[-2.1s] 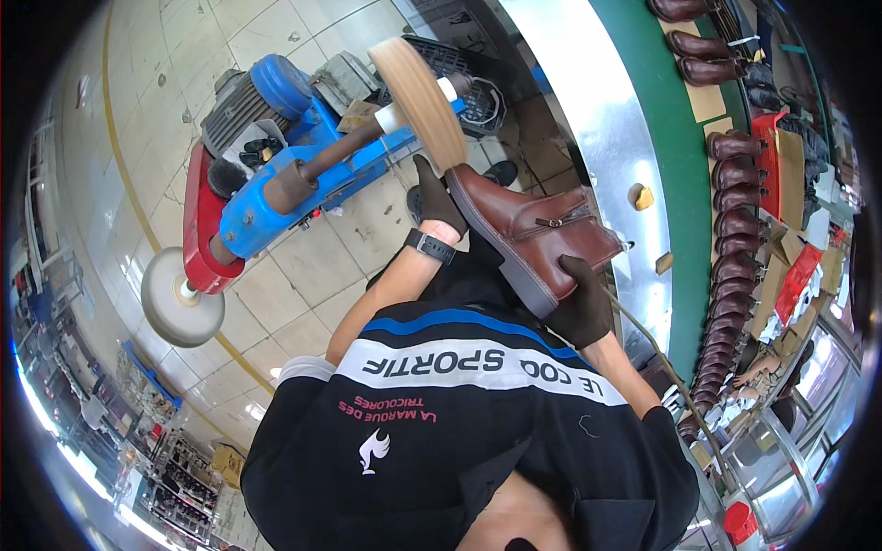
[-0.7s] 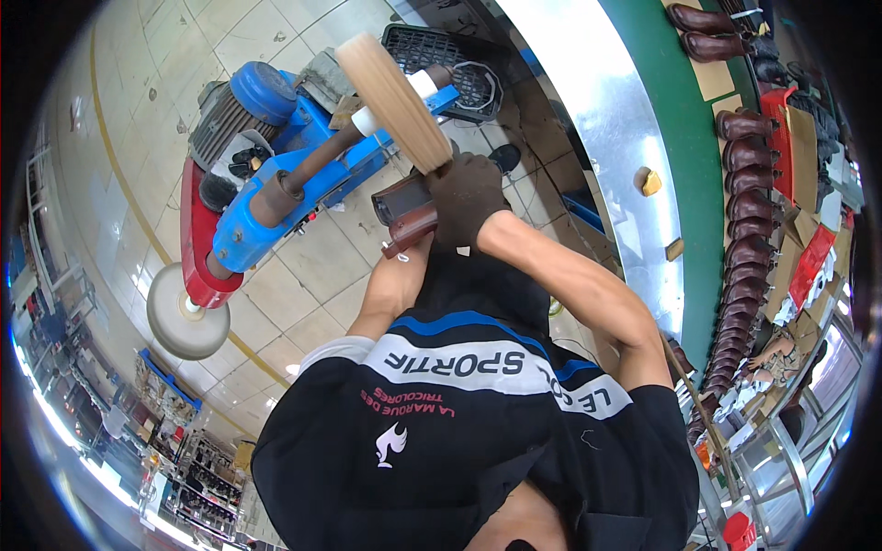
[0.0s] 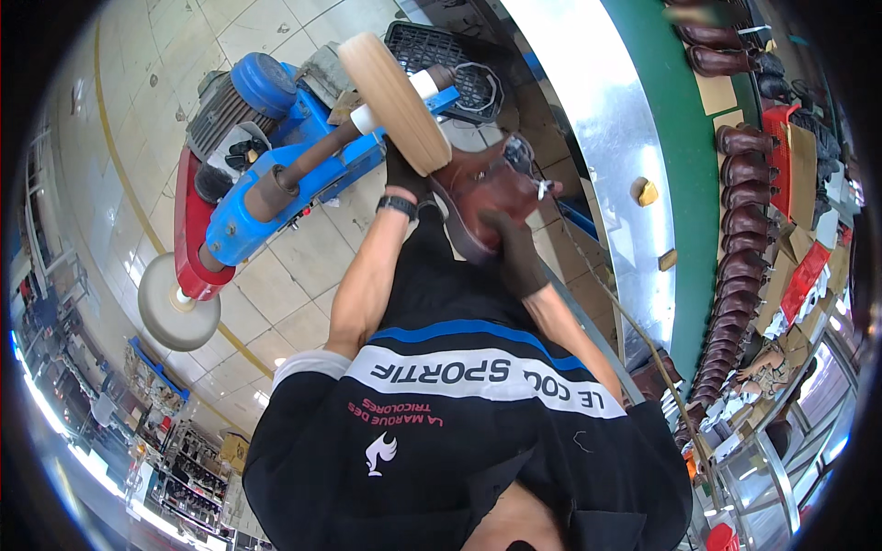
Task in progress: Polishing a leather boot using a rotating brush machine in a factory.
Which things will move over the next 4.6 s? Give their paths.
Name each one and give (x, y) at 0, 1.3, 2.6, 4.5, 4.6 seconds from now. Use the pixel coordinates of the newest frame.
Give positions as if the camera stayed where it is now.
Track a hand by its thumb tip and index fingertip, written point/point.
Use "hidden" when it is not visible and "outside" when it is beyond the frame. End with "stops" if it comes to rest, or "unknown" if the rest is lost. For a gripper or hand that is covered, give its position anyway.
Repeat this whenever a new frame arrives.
brown leather ankle boot: (485, 193) (449, 188) (456, 198) (494, 227) (504, 234)
left hand: (390, 132)/(417, 123) (363, 153)/(380, 152) (439, 171)/(449, 161) (361, 191)/(404, 180) (352, 197)/(405, 179)
right hand: (484, 232)/(482, 212) (479, 185)/(451, 197) (472, 243)/(476, 181) (545, 252)/(534, 228) (565, 260)/(557, 227)

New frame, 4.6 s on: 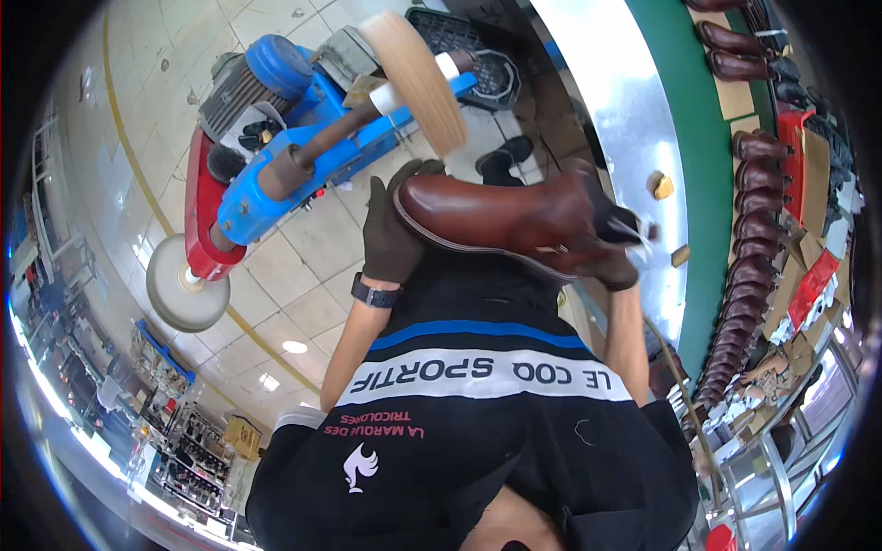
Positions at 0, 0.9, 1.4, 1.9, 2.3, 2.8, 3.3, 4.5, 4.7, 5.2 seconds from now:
brown leather ankle boot: (521, 220) (494, 176) (462, 215) (502, 236) (601, 114) (518, 215) (494, 166) (501, 203) (503, 195) (499, 207)
left hand: (370, 179)/(423, 163) (410, 116)/(435, 105) (411, 151)/(450, 151) (437, 184)/(458, 185) (532, 147)/(550, 116) (475, 207)/(473, 177) (426, 111)/(455, 104) (437, 152)/(459, 151) (432, 151)/(466, 154) (416, 165)/(451, 165)
right hand: (580, 250)/(573, 216) (499, 192)/(484, 185) (483, 268)/(488, 197) (565, 283)/(529, 214) (633, 191)/(635, 123) (523, 256)/(516, 213) (485, 167)/(472, 169) (496, 200)/(488, 191) (499, 203)/(486, 200) (497, 219)/(484, 215)

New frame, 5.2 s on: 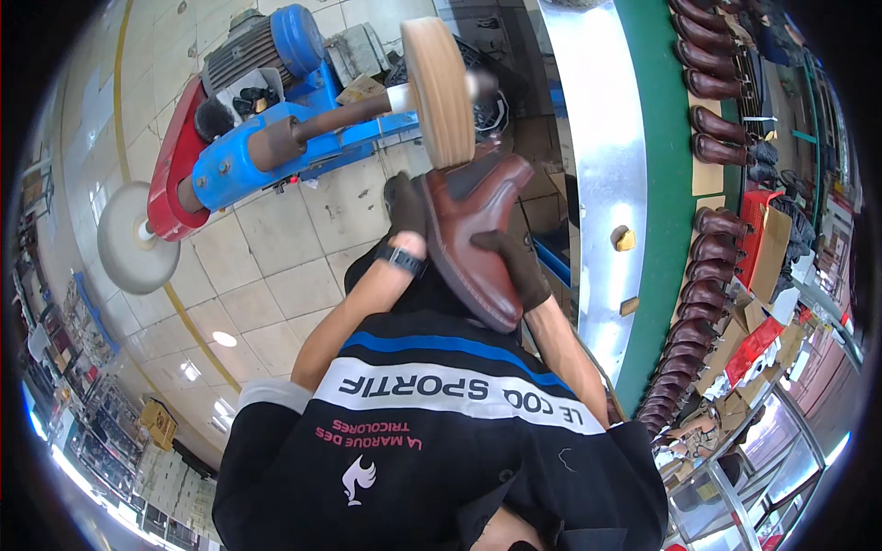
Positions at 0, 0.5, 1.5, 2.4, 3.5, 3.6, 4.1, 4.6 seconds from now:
brown leather ankle boot: (475, 231) (486, 230) (477, 242) (480, 231) (462, 225) (457, 220) (448, 199) (428, 188)
left hand: (402, 174)/(434, 181) (413, 176)/(427, 186) (460, 208)/(471, 187) (444, 175)/(456, 169) (415, 166)/(418, 154) (407, 155)/(434, 165) (392, 128)/(439, 161) (376, 127)/(418, 159)
right hand: (478, 239)/(462, 235) (485, 238)/(467, 232) (500, 287)/(503, 209) (495, 247)/(518, 202) (487, 211)/(498, 193) (490, 196)/(477, 193) (482, 166)/(461, 173) (444, 164)/(437, 162)

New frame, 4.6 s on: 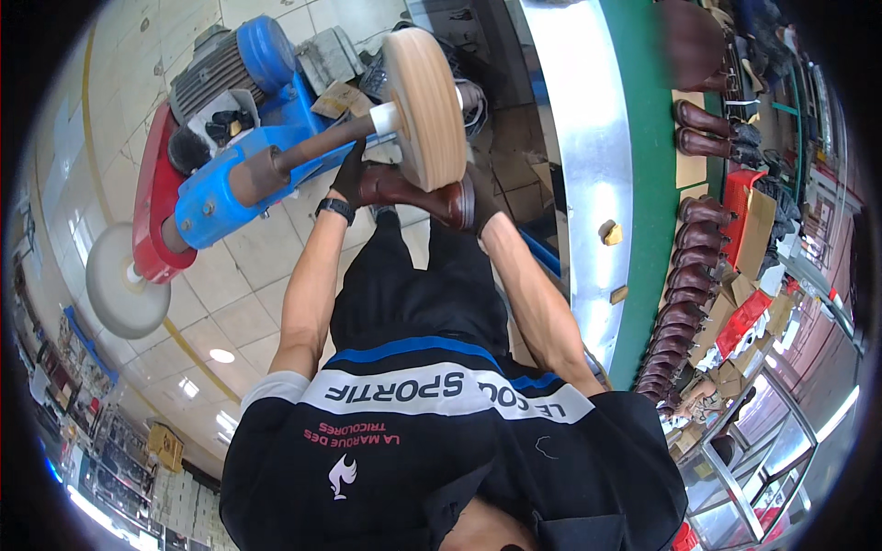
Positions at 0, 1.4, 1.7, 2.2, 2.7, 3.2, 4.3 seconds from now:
brown leather ankle boot: (418, 196) (504, 257) (514, 232) (482, 261) (491, 209) (453, 238) (440, 251)
left hand: (360, 136)/(404, 165) (467, 289)/(469, 264) (472, 322)/(472, 340) (400, 165)/(433, 176) (446, 164)/(456, 154) (419, 172)/(428, 158) (430, 178)/(465, 182)
right hand: (433, 173)/(425, 169) (514, 278)/(516, 203) (527, 297)/(518, 232) (507, 306)/(498, 276) (477, 241)/(474, 228) (449, 276)/(451, 251) (455, 272)/(475, 200)

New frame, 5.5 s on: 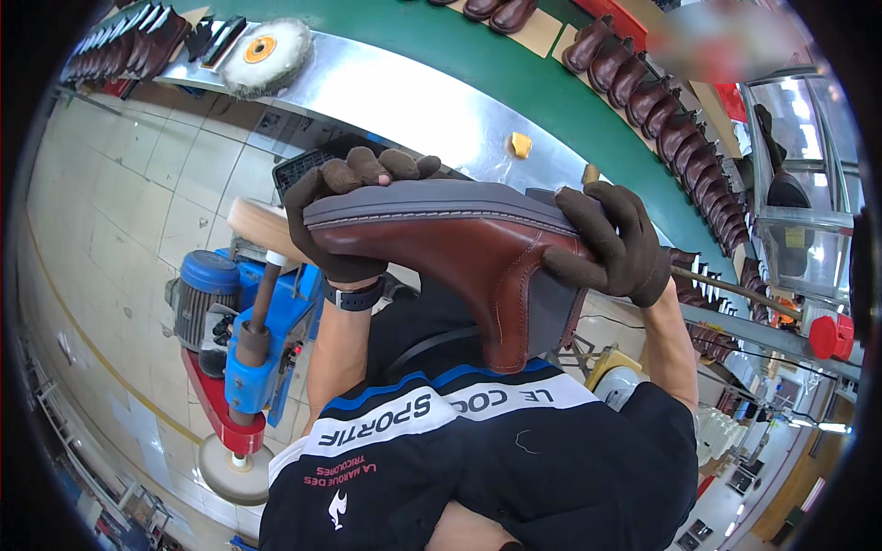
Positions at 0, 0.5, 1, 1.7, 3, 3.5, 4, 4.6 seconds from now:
brown leather ankle boot: (469, 251) (550, 78) (578, 42) (567, 27) (568, 35) stops
brown leather ankle boot: (514, 14) (514, 14) (514, 14) (514, 14) (514, 14) (504, 22) (522, 27) (464, 205)
left hand: (309, 178)/(350, 198) (330, 75)/(392, 55) (485, 67)/(503, 82) (504, 117)/(486, 106) (402, 170)/(387, 112) (404, 172)/(389, 116) (442, 61)/(463, 69) (373, 209)/(411, 197)
right hand: (576, 243)/(542, 253) (587, 188)/(579, 120) (599, 64)/(592, 53) (537, 37)/(560, 42) (479, 137)/(487, 130) (485, 17)/(523, 27) (494, 42)/(509, 35) (532, 191)/(503, 128)

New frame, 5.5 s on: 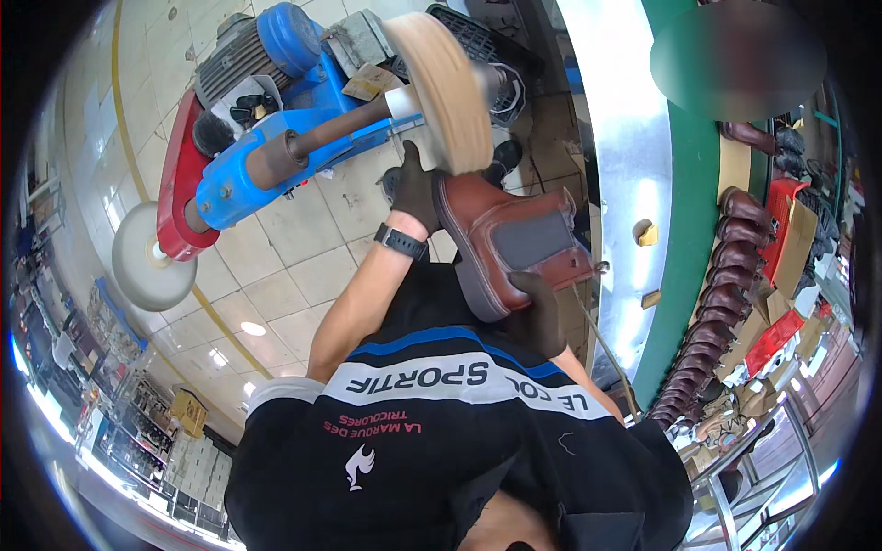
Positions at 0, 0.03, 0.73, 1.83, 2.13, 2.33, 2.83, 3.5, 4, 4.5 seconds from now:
brown leather ankle boot: (510, 241) (506, 235) (478, 241) (436, 238) (452, 215) (465, 204) (453, 200) (455, 197) (517, 236) (494, 231)
left hand: (400, 135)/(466, 149) (402, 132)/(464, 145) (425, 162)/(469, 170) (435, 203)/(462, 200) (450, 165)/(470, 162) (443, 174)/(450, 162) (384, 134)/(400, 134) (412, 126)/(394, 125) (530, 347)/(545, 342) (423, 164)/(442, 169)
right hand: (505, 277)/(495, 259) (496, 280)/(492, 261) (488, 288)/(502, 229) (462, 257)/(464, 214) (468, 245)/(482, 194) (461, 247)/(487, 197) (469, 220)/(459, 207) (509, 202)/(476, 195) (530, 234)/(489, 221) (499, 224)/(468, 217)

